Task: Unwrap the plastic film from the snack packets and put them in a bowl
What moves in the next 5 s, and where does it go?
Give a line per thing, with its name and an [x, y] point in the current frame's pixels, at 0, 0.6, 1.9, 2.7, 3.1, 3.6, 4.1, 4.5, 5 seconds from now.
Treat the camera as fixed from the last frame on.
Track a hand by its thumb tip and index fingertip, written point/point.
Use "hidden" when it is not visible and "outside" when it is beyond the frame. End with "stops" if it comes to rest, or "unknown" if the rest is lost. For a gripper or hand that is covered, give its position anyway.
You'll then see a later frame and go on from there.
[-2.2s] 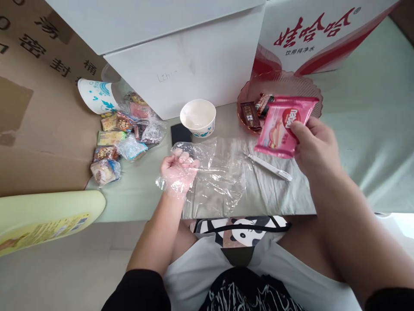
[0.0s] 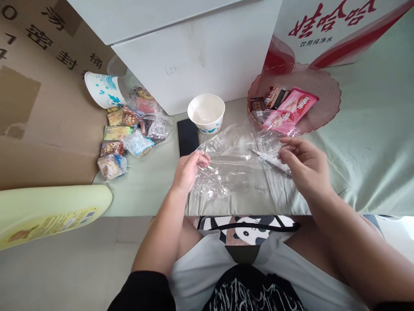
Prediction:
clear plastic film: [239, 163] [235, 164] [248, 169] [237, 203] [240, 176] [245, 184] [240, 172] [238, 170] [236, 170]
left hand: [199, 150]/[207, 166] [186, 148]/[195, 162] [201, 154]/[204, 154] [208, 165]/[215, 159] [180, 146]/[199, 136] [193, 145]/[208, 143] [202, 169]/[227, 148] [226, 180]/[236, 154] [233, 174]/[236, 158]
right hand: [279, 151]/[277, 143] [277, 159]/[278, 163] [287, 148]/[289, 154] [242, 199]/[233, 184] [244, 183]/[251, 184] [244, 178]/[252, 180] [245, 171]/[252, 174] [248, 169]/[251, 172] [251, 168]/[252, 170]

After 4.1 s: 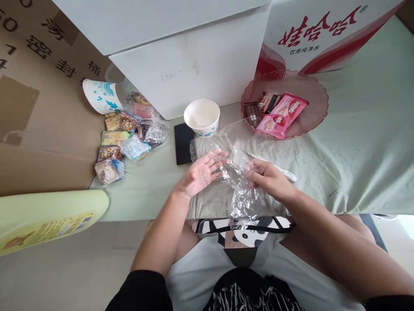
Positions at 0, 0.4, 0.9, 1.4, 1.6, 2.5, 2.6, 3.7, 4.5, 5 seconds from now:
clear plastic film: [234, 175] [233, 173] [231, 173] [227, 175] [227, 175] [229, 173] [229, 171] [229, 183] [226, 171] [227, 175]
left hand: [197, 173]/[222, 151] [221, 183]/[231, 157] [228, 177]/[232, 161] [229, 180]/[232, 163] [229, 176]/[231, 163] [215, 170]/[214, 169] [214, 172]/[214, 171] [203, 162]/[211, 155] [213, 160]/[206, 149] [217, 163]/[211, 152]
right hand: [240, 174]/[247, 176] [243, 172]/[246, 174] [246, 171]/[247, 172] [236, 178]/[240, 180] [238, 176]/[241, 178] [242, 167]/[244, 170] [243, 166]/[245, 169] [240, 175]/[240, 157] [243, 166]/[241, 159] [237, 175]/[242, 173]

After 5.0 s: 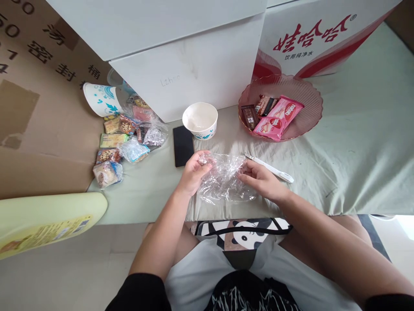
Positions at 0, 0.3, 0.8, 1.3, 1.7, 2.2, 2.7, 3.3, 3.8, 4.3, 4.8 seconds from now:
clear plastic film: [224, 177] [227, 179] [226, 180] [226, 181] [226, 182] [226, 183] [227, 183] [222, 172] [226, 175] [229, 166] [238, 177]
left hand: [215, 165]/[210, 154] [218, 168]/[214, 157] [218, 168]/[215, 159] [220, 169]/[216, 163] [220, 169]/[217, 164] [222, 170]/[218, 166] [221, 168]/[217, 171] [213, 166]/[211, 161] [208, 167]/[210, 170] [205, 165]/[204, 165] [236, 187]/[238, 171]
right hand: [235, 178]/[240, 175] [235, 177]/[241, 178] [235, 178]/[238, 180] [236, 177]/[238, 180] [235, 179]/[238, 182] [234, 180]/[236, 181] [235, 176]/[238, 176] [233, 181]/[238, 179] [249, 164]/[246, 170] [241, 168]/[246, 165] [236, 187]/[246, 191]

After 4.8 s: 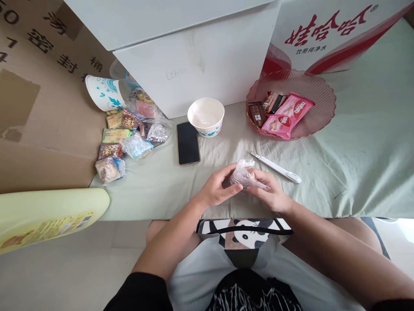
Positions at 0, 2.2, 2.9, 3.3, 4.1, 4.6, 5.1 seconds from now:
clear plastic film: [245, 175] [207, 113] stops
clear plastic film: [159, 131] [159, 131] [158, 129] [171, 126] [195, 149] [249, 164] [252, 175]
dark brown snack packets: [157, 133] [157, 133] [154, 131] [165, 131] [204, 160] [242, 173] [245, 178]
left hand: [244, 186]/[245, 170] [172, 95]/[176, 90] [163, 140]/[159, 132] [171, 137]/[168, 124] [212, 171]/[192, 142] [247, 181]/[234, 148] [250, 184]/[243, 156]
right hand: [244, 186]/[253, 190] [245, 178]/[249, 179] [242, 182]/[249, 185] [243, 183]/[248, 185] [242, 176]/[244, 175] [247, 171]/[241, 157] [250, 170]/[244, 164]

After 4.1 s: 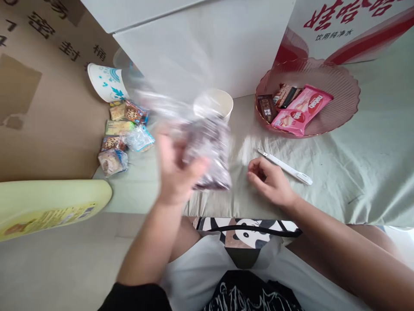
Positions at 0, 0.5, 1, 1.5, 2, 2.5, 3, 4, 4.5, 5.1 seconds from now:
clear plastic film: [197, 143] [255, 163] [257, 174] [245, 168] [237, 164] [242, 162] [244, 165] stops
dark brown snack packets: [207, 155] [248, 171] [250, 177] [248, 168] [240, 163] [243, 163] [244, 165] stops
white utility knife: [286, 168] [286, 168] [286, 168] [286, 168] [280, 163] [273, 168] [269, 171] [267, 170] stops
left hand: [215, 168]/[195, 136] [253, 180]/[239, 145] [256, 183]/[249, 153] [249, 169]/[243, 161] [220, 146]/[230, 160] [244, 166]/[235, 154] [247, 169]/[237, 152] [245, 168]/[239, 153] stops
right hand: [247, 175]/[249, 173] [252, 169]/[246, 154] [256, 168]/[249, 161] [248, 181]/[237, 164] [277, 163]/[275, 153] [267, 165]/[259, 157] [263, 169]/[255, 162] stops

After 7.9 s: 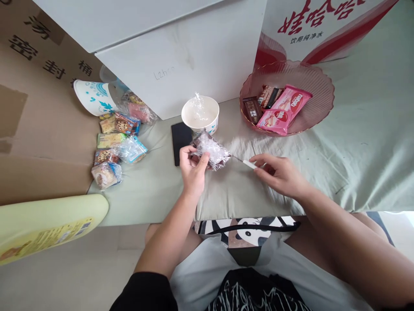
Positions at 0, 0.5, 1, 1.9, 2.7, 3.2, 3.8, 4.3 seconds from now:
clear plastic film: [212, 150] [225, 165] [233, 159] [221, 194] [224, 204] [227, 191] [217, 198] [228, 177]
dark brown snack packets: [210, 150] [234, 171] [242, 161] [239, 168] [247, 164] [257, 138] [276, 93] [276, 93]
white utility knife: [254, 168] [274, 153] stops
left hand: [209, 152]/[197, 153] [218, 162]/[207, 148] [207, 164]/[205, 151] [213, 166]/[196, 153] [204, 160]/[197, 172] [203, 164]/[192, 173] [177, 158]/[185, 171] [204, 158]/[202, 153]
right hand: [256, 169]/[249, 164] [244, 180]/[235, 161] [268, 159]/[261, 148] [243, 180]/[234, 167] [248, 176]/[242, 155] unknown

